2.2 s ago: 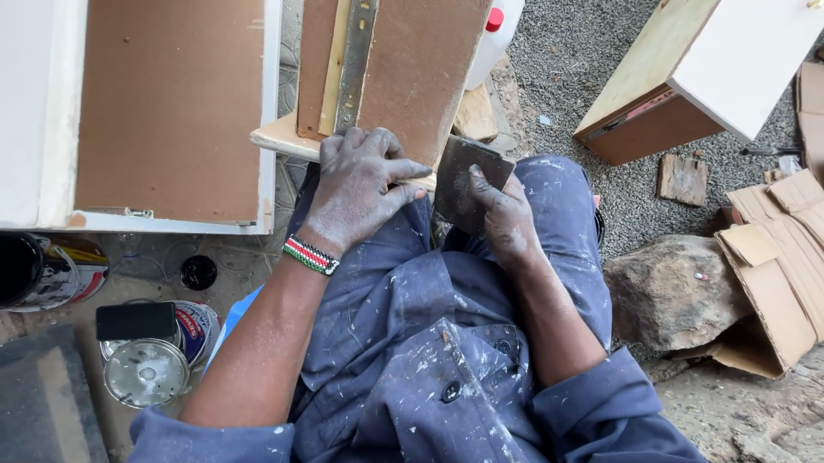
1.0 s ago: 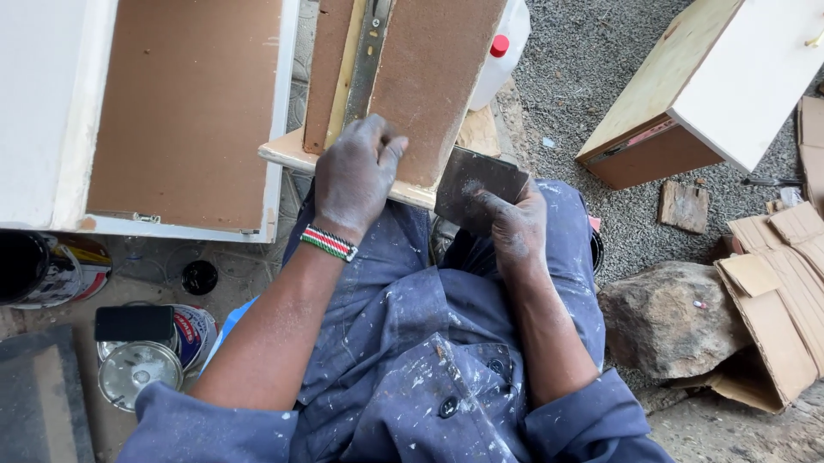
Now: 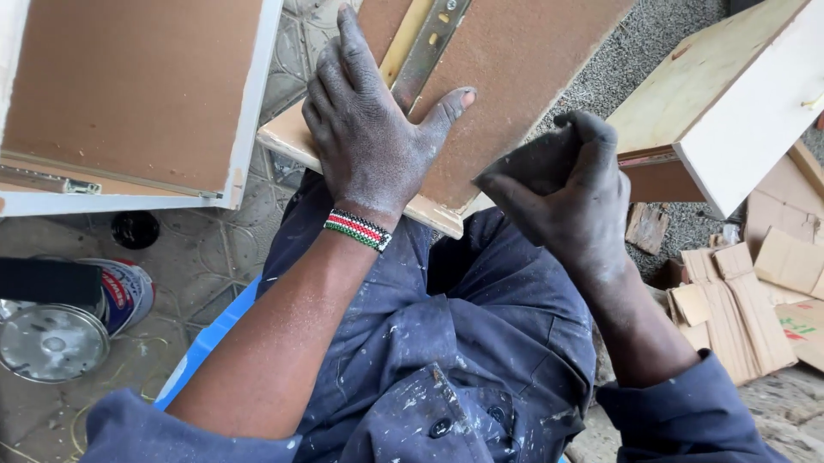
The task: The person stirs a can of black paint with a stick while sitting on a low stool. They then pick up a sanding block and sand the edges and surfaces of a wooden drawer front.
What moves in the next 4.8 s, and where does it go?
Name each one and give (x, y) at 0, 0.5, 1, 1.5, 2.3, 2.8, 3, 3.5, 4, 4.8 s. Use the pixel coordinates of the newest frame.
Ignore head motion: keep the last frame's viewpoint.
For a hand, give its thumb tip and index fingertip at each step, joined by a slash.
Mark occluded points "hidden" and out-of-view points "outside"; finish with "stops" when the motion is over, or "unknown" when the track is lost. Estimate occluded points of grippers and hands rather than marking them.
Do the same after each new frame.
brown wooden drawer with metal slide rail: (483, 71) (490, 64) (487, 68) (522, 1) (505, 28) (502, 26) (497, 31) (502, 48) (497, 56) (488, 48)
dark grey sanding block: (534, 165) (462, 173) (531, 158) (562, 127) (489, 181) (481, 210) (462, 246) (471, 245) (474, 241) (475, 237)
left hand: (475, 93)/(341, 16) (437, 68)/(342, 13) (437, 66)/(342, 13) (410, 63)/(342, 13) (477, 103)/(340, 12) (427, 66)/(343, 9) (443, 74)/(343, 8) (452, 78)/(346, 1) stops
right hand: (482, 192)/(561, 125) (435, 196)/(481, 142) (486, 183)/(560, 131) (502, 158)/(573, 115) (451, 206)/(508, 158) (490, 237)/(478, 195) (496, 280)/(437, 214) (475, 283)/(444, 212) (487, 267)/(442, 209) (485, 263)/(442, 210)

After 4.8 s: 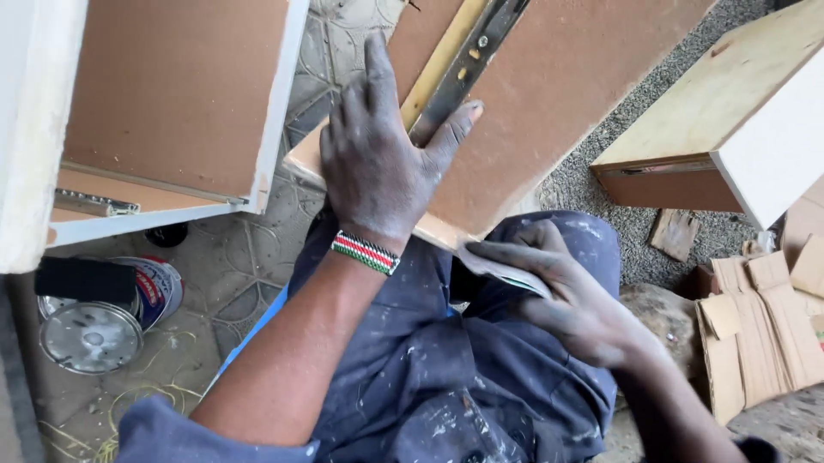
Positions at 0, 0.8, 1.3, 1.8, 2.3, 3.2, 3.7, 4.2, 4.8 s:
brown wooden drawer with metal slide rail: (521, 77) (513, 68) (550, 29) outside (585, 23) outside (539, 4) (535, 4) (563, 1)
dark grey sanding block: (502, 270) (512, 280) (559, 204) (551, 219) (570, 189) (576, 58) outside (581, 178) (535, 175)
left hand: (480, 106)/(373, 38) (476, 101)/(372, 21) (525, 178)/(535, 114) (597, 77)/outside outside outside outside outside (546, 134)/(585, 56)
right hand: (514, 304)/(468, 236) (508, 310)/(502, 238) (537, 216)/(534, 206) (530, 225)/(531, 223) (531, 223)/(600, 169) (625, 55)/(661, 18) outside (720, 30)/(607, 21) (514, 151)/(488, 154)

